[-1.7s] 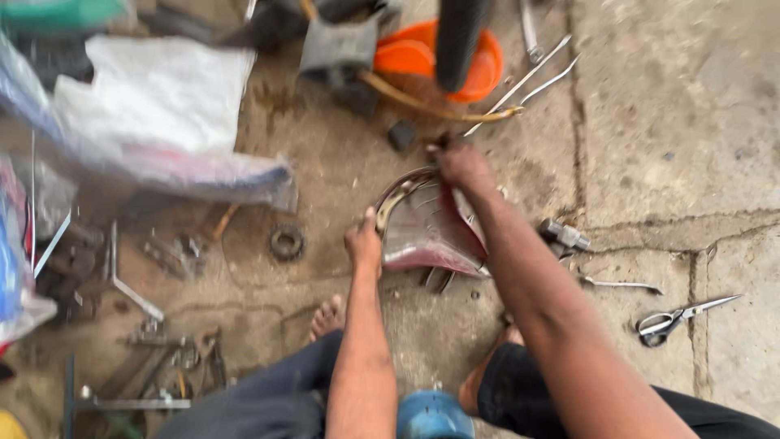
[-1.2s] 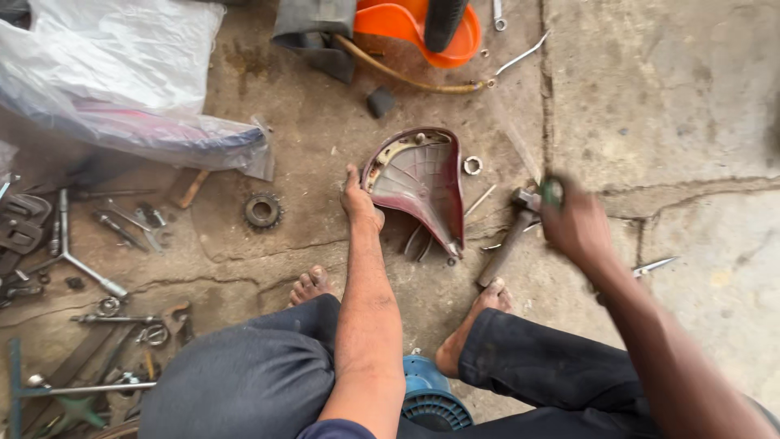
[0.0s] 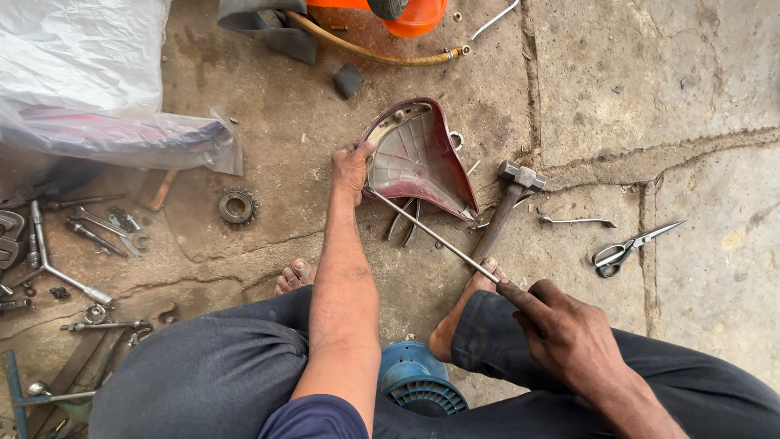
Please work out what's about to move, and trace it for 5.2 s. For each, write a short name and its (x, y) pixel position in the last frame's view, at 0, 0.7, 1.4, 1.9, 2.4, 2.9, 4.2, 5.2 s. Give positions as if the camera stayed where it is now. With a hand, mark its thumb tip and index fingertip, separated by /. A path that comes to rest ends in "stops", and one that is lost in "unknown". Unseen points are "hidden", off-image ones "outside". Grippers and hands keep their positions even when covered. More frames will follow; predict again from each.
maroon bicycle saddle: (417, 159) (417, 155) (416, 152) (411, 142) (415, 137) (407, 121) (412, 130) (413, 130)
long green-handled screwdriver: (461, 254) (476, 239) (469, 252) (482, 239) (465, 236) (447, 273) (474, 242) (448, 256)
left hand: (378, 145)/(373, 152) (374, 144)/(372, 147) (370, 144)/(372, 145) (369, 154)/(363, 159) (378, 131)/(372, 149) (366, 129)/(365, 141) (375, 131)/(372, 146) (374, 128)/(372, 143)
right hand: (518, 318)/(499, 281) (555, 297)/(516, 254) (545, 320)/(510, 278) (546, 292)/(518, 250) (516, 289)/(509, 253) (493, 358)/(483, 313) (527, 306)/(518, 257) (487, 326)/(488, 285)

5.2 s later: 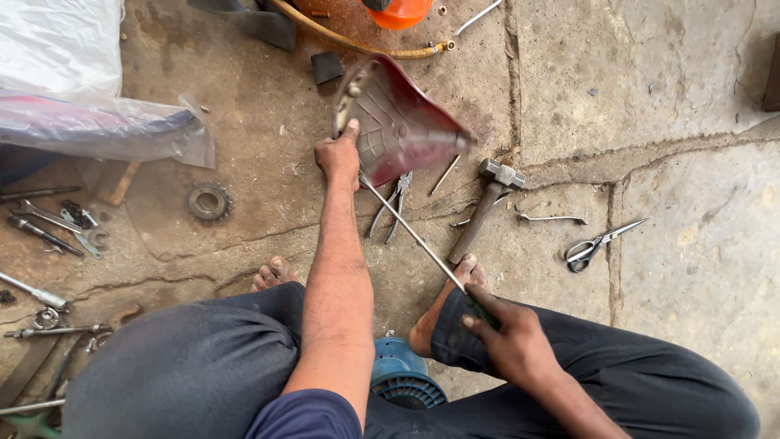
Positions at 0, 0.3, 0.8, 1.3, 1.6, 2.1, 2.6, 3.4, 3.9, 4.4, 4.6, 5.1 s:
maroon bicycle saddle: (395, 124) (395, 126) (398, 132) (390, 122) (391, 122) (389, 122) (400, 125) (398, 131) (397, 131) (397, 131) (349, 103) (343, 96)
long green-handled screwdriver: (431, 254) (421, 261) (406, 278) (418, 266) (438, 258) (414, 263) (417, 271) (441, 241) (445, 226) (448, 212) (461, 198) (455, 239)
left hand: (355, 121)/(353, 136) (357, 119)/(350, 135) (360, 122)/(351, 140) (352, 121)/(344, 132) (355, 120)/(347, 132) (352, 119)/(350, 134) (362, 119)/(356, 136) (332, 114)/(348, 143) (333, 116)/(350, 141) (340, 115)/(344, 139) (322, 130)/(334, 133) (348, 132)/(341, 141)
right hand: (469, 323)/(470, 282) (453, 328)/(461, 287) (434, 330)/(426, 305) (449, 340)/(455, 303) (473, 328)/(474, 283) (430, 341)/(437, 290) (455, 312)/(437, 321) (480, 306)/(480, 257) (494, 282)/(491, 243) (501, 260)/(507, 239) (512, 253)/(522, 231) (507, 290)/(516, 268)

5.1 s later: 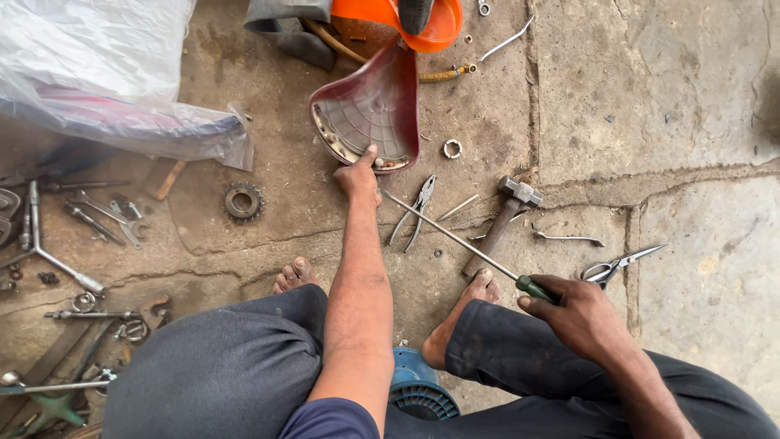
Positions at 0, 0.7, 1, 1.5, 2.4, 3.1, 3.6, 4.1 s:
maroon bicycle saddle: (372, 112) (379, 115) (375, 111) (376, 109) (419, 166) (424, 181) (429, 186) (431, 187)
long green-handled screwdriver: (473, 249) (485, 214) (442, 240) (407, 265) (477, 236) (498, 183) (510, 185) (509, 176)
left hand: (374, 146)/(367, 154) (379, 150)/(372, 157) (374, 146)/(373, 155) (374, 145)/(371, 156) (380, 145)/(360, 150) (390, 160)/(380, 144) (399, 167)/(380, 154) (400, 167)/(383, 152)
right hand: (524, 300)/(533, 280) (530, 245)/(531, 252) (474, 308)/(483, 297) (412, 315)/(408, 331) (520, 304)/(529, 300) (542, 236)/(544, 218) (537, 238)/(535, 231) (539, 235)/(540, 235)

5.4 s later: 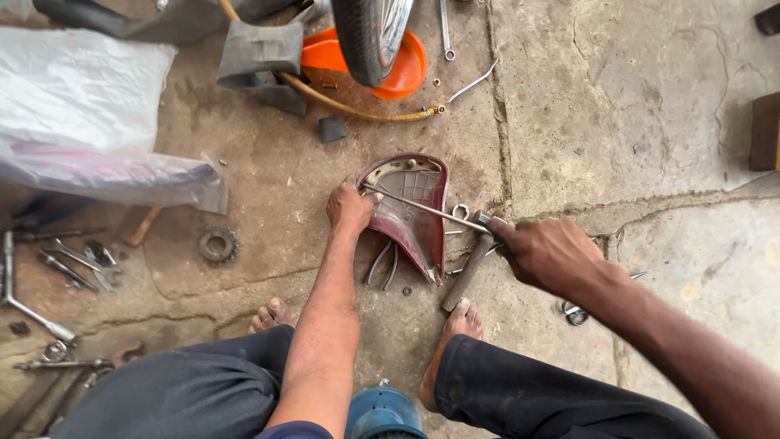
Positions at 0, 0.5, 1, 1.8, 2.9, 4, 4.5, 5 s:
maroon bicycle saddle: (409, 210) (410, 210) (354, 192) (404, 217) (504, 268) (457, 272) (479, 277) (486, 271)
long green-handled screwdriver: (441, 215) (473, 204) (625, 313) stops
steel pliers: (384, 263) (384, 263) (436, 243) (572, 189) (404, 311) (382, 319) (385, 308) (377, 304)
left hand: (383, 194)/(362, 185) (381, 195)/(359, 189) (316, 179)/(303, 174) (307, 146)/(316, 154) (365, 212)/(403, 217) (396, 205)/(404, 205) (391, 201)/(408, 195) (384, 200)/(401, 193)
right hand: (503, 247)/(494, 224) (539, 241)/(542, 227) (432, 279)/(441, 267) (534, 222)/(543, 201) (425, 383)/(370, 320) (420, 390)/(365, 334) (420, 354)/(367, 324) (409, 340)/(350, 331)

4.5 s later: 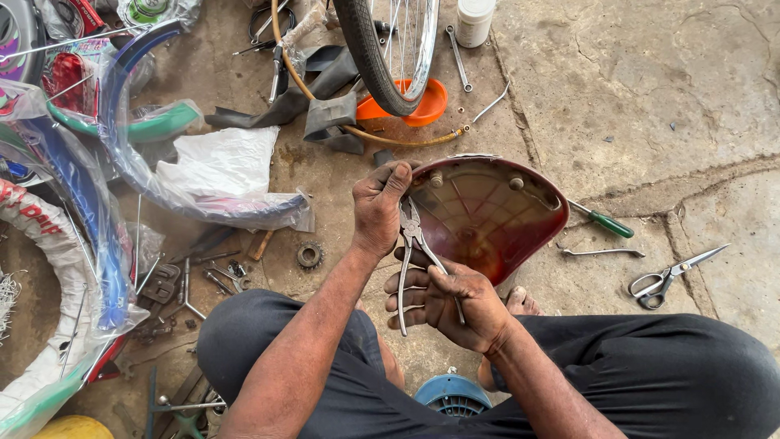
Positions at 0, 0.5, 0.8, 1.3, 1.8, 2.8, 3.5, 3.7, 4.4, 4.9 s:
maroon bicycle saddle: (481, 217) (488, 214) (484, 210) (467, 205) (454, 221) (442, 228) (450, 204) (453, 206) (441, 197) (441, 205)
steel pliers: (418, 254) (411, 251) (414, 249) (415, 256) (450, 229) (443, 239) (452, 232) (454, 233) (531, 205) (517, 212)
left hand: (404, 167)/(420, 167) (402, 170)/(417, 168) (408, 171)/(421, 171) (393, 160)/(406, 171) (399, 162)/(405, 165) (415, 201)/(418, 186) (399, 180)/(409, 174) (408, 179)/(415, 176) (394, 189)/(396, 167) (401, 196)/(405, 170)
right hand: (435, 264)/(401, 258) (427, 257)/(389, 261) (430, 251)/(393, 264) (423, 273)/(403, 270) (464, 246)/(430, 234) (452, 257)/(422, 246) (451, 273)/(434, 236) (452, 272)/(435, 234) (508, 245)/(504, 201) (494, 237)/(493, 206)

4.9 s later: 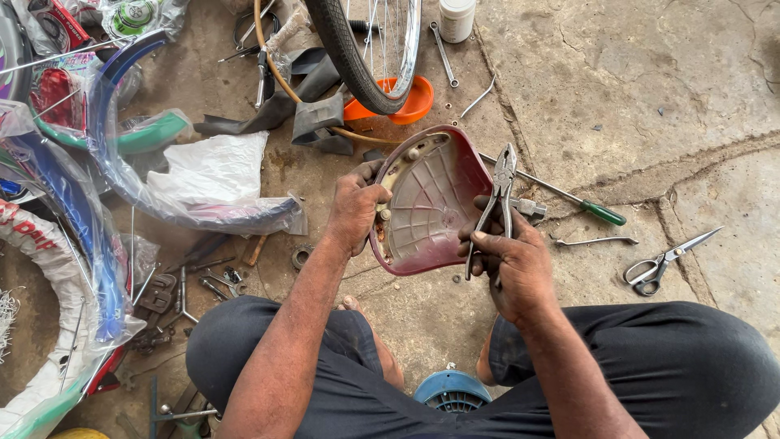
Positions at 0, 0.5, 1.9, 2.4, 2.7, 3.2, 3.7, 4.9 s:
maroon bicycle saddle: (429, 201) (374, 242) (397, 213) (423, 210) (428, 210) (422, 203) (425, 197) (425, 197)
steel pliers: (500, 205) (463, 253) (460, 237) stops
wooden-handled hammer: (523, 222) (523, 222) (523, 222) (523, 222) (523, 222) (523, 222) (523, 222) (521, 239)
thin metal punch: hidden (476, 221) (476, 221) (484, 229) (486, 228) (487, 216) (487, 201) (454, 206)
steel socket ring: hidden (490, 203) (470, 210) hidden hidden hidden hidden hidden
left hand: (387, 194)/(391, 169) (387, 214)/(395, 208) (439, 227)/(432, 225) (464, 232)/(462, 237) (471, 236)/(461, 233) (463, 221)/(457, 217) (480, 207)/(479, 199) (467, 207)/(466, 202)
right hand: (480, 231)/(478, 200) (452, 248)/(448, 255) (478, 203)/(476, 200) (502, 239)/(492, 224) (504, 229)/(496, 224) (500, 216)/(495, 213) (493, 203)/(492, 203) (514, 241)/(522, 244)

